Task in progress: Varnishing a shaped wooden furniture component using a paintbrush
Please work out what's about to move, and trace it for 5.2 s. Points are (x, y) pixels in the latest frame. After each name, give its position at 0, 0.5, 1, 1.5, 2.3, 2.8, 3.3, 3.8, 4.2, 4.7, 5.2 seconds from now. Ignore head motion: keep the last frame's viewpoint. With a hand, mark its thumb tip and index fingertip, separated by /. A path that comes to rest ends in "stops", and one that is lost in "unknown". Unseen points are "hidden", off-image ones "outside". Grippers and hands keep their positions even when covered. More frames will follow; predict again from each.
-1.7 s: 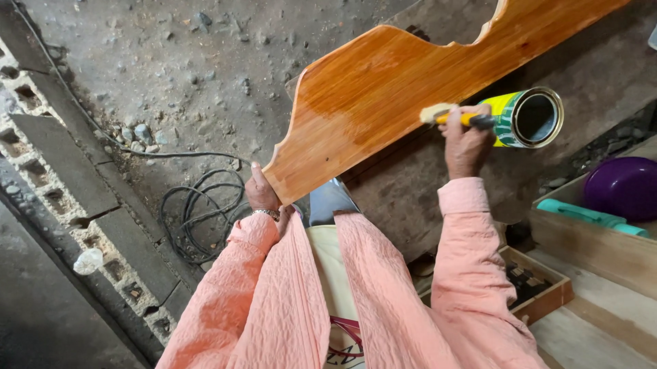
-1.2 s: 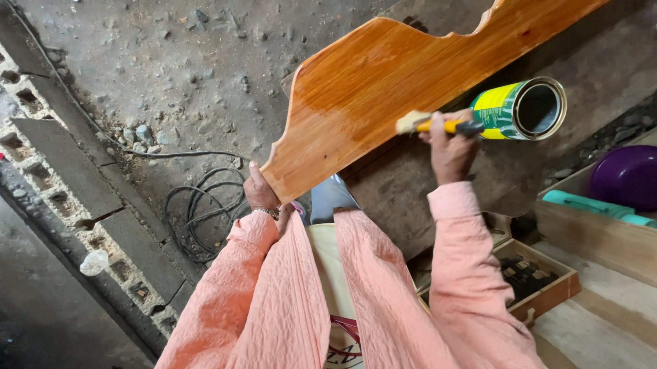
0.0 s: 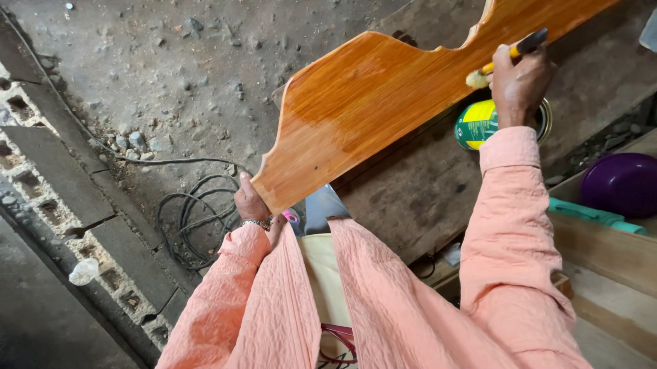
shaped wooden board: (406, 88) (408, 88) (412, 86) (431, 78) (415, 84) (408, 88) (402, 95) (397, 101) (392, 101) (398, 101) (410, 93)
yellow-handled paintbrush: (505, 58) (501, 75) (408, 117) (384, 64) (331, 89) (340, 77) (568, 4) (598, 29) (549, 58) (545, 39) (512, 27)
left hand: (242, 173)/(254, 198) (244, 173)/(254, 196) (237, 175)/(256, 190) (242, 175)/(254, 198) (244, 175)/(261, 194) (248, 182)/(252, 192) (253, 187)/(248, 190) (246, 194)/(235, 189) (271, 204)/(249, 179) (259, 198)/(245, 183) (275, 195)/(243, 179)
right hand: (510, 49)/(509, 51) (505, 61)/(506, 63) (403, 105)/(407, 113) (382, 50)/(389, 56) (321, 80)/(333, 82) (337, 68)/(336, 70) outside/(560, 7) (601, 16)/(605, 22) (548, 47)/(552, 51) (544, 28)/(549, 31) (504, 13)/(514, 22)

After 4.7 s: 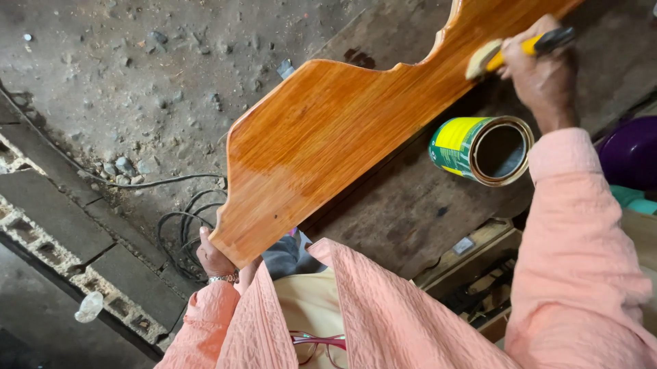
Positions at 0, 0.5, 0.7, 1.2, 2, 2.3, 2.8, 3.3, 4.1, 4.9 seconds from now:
shaped wooden board: (370, 111) (378, 106) (368, 114) (373, 120) (366, 135) (366, 137) (366, 137) (372, 132) (362, 131) (377, 130)
yellow-handled paintbrush: (515, 51) (470, 45) (375, 119) (295, 240) (304, 230) (282, 249) (339, 201) (258, 244) (324, 156) (312, 151)
left hand: (231, 235)/(215, 222) (247, 230)/(212, 219) (209, 223)/(228, 240) (210, 220)/(238, 227) (212, 229)/(237, 227) (213, 228)/(239, 225) (215, 227)/(241, 228) (218, 224)/(240, 231) (202, 242)/(228, 232) (235, 250)/(246, 251)
right hand: (513, 38)/(520, 41) (459, 29)/(471, 40) (366, 103)/(375, 113) (292, 236)/(297, 239) (299, 225)/(307, 227) (272, 238)/(280, 247) (337, 189)/(343, 200) (253, 234)/(264, 240) (315, 139)/(326, 148) (299, 140)/(311, 154)

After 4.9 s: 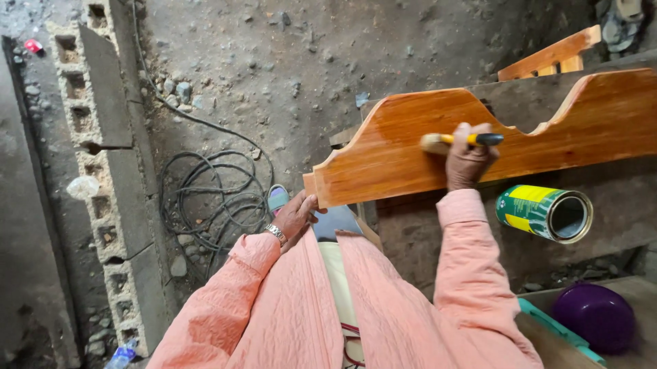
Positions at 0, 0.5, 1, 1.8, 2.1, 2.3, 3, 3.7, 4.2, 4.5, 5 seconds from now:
shaped wooden board: (505, 154) (488, 164) (478, 162) (477, 157) (474, 154) (468, 153) (450, 159) (432, 178) (419, 186) (420, 186) (440, 185)
yellow-handled paintbrush: (460, 140) (427, 135) (334, 163) (328, 155) (417, 83) (386, 96) (338, 144) (311, 183) (332, 184) (360, 184) (347, 202)
left hand: (315, 194)/(319, 202) (315, 196)/(320, 204) (315, 197)/(321, 204) (319, 197)/(324, 205) (319, 197)/(324, 205) (319, 196)/(324, 205) (319, 197)/(324, 207) (323, 205)/(324, 200) (324, 206)/(325, 203) (318, 214)/(321, 207) (278, 234)/(277, 226)
right hand: (455, 129)/(458, 142) (426, 120)/(429, 131) (331, 158)/(340, 164) (322, 145)/(335, 150) (405, 72)/(416, 80) (380, 80)/(391, 92) (331, 135)/(344, 143) (307, 172)/(315, 181) (330, 175)/(340, 187) (361, 173)/(366, 188) (343, 193)/(350, 206)

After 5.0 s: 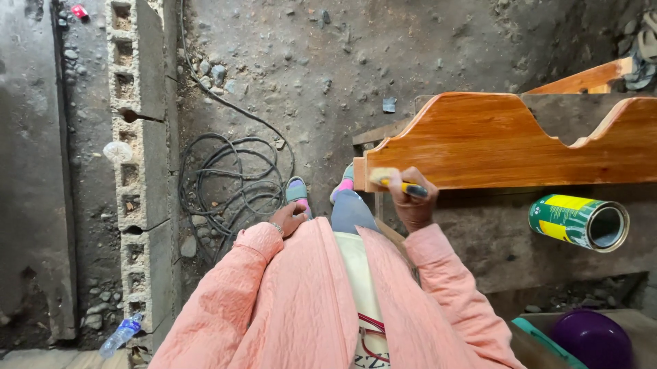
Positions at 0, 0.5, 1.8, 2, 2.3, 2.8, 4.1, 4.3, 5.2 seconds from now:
shaped wooden board: (513, 158) (513, 158) (513, 158) (513, 158) (513, 158) (513, 158) (585, 162) (587, 165) (628, 166)
yellow-handled paintbrush: (398, 183) (392, 196) (369, 166) (373, 187) (405, 178) (395, 208) (420, 195) (488, 192) (530, 189)
left hand: (309, 216)/(307, 209) (305, 202)/(305, 198) (330, 188)/(340, 180) (322, 192)/(332, 184) (318, 192)/(327, 185) (322, 189)/(329, 183) (351, 179)/(352, 171) stops
right hand: (395, 175)/(401, 188) (381, 183)/(387, 192) (362, 156)/(371, 164) (363, 173)/(371, 186) (398, 166)/(403, 182) (388, 197)/(395, 206) (419, 189)/(420, 198) (495, 181)/(491, 193) (537, 176)/(534, 187)

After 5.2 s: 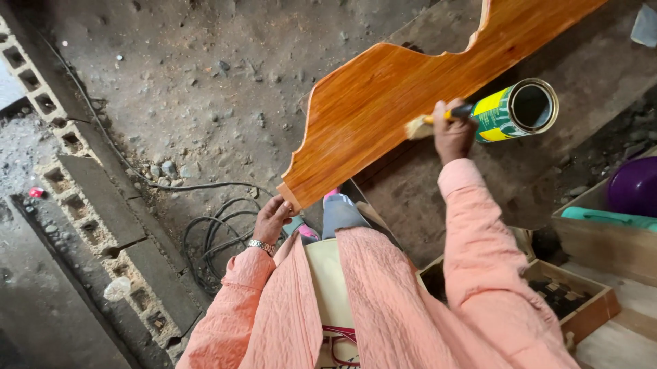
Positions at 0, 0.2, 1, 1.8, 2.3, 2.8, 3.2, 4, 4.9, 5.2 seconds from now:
shaped wooden board: (426, 88) (426, 84) (424, 79) (405, 61) (434, 62) (461, 48) (446, 57) (460, 40) (433, 45) (419, 49)
yellow-handled paintbrush: (439, 119) (414, 119) (453, 83) (423, 89) (366, 108) (416, 78) (385, 70) (409, 37) (379, 55) (355, 63)
left hand: (289, 202)/(288, 194) (290, 201)/(289, 193) (291, 202)/(291, 195) (275, 181)/(285, 182) (274, 179)/(282, 184) (274, 182)/(285, 188) (273, 178)/(286, 187) (272, 179)/(288, 184) (271, 173)/(288, 176) (270, 174)/(288, 177)
right hand: (437, 103)/(441, 114) (403, 108)/(408, 122) (449, 64)/(452, 79) (408, 84)/(416, 83) (371, 87)/(370, 94) (409, 66)/(416, 70) (380, 58)/(392, 57) (410, 27)/(419, 31) (381, 45)/(391, 47) (356, 46)/(360, 53)

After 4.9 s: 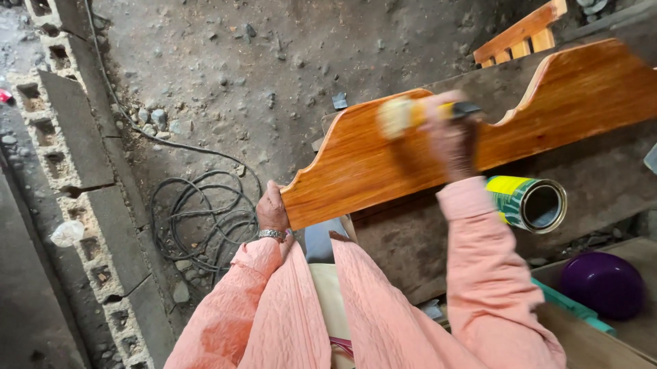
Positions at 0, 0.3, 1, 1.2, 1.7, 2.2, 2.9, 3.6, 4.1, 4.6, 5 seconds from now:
shaped wooden board: (488, 144) (473, 143) (475, 147) (450, 148) (471, 143) (453, 148) (457, 150) (463, 146) (450, 144) (476, 142) (476, 145)
yellow-handled paintbrush: (423, 113) (397, 112) (375, 96) (451, 82) (353, 123) (473, 82) (465, 91) (494, 72) (487, 93) (338, 130) (493, 116)
right hand: (429, 104)/(438, 109) (405, 97)/(406, 104) (381, 74)/(384, 84) (458, 56)/(459, 73) (357, 105)/(361, 109) (483, 63)/(485, 71) (477, 73)/(472, 84) (512, 57)/(527, 50) (505, 76)/(538, 47) (347, 110)/(349, 111) (511, 96)/(506, 109)

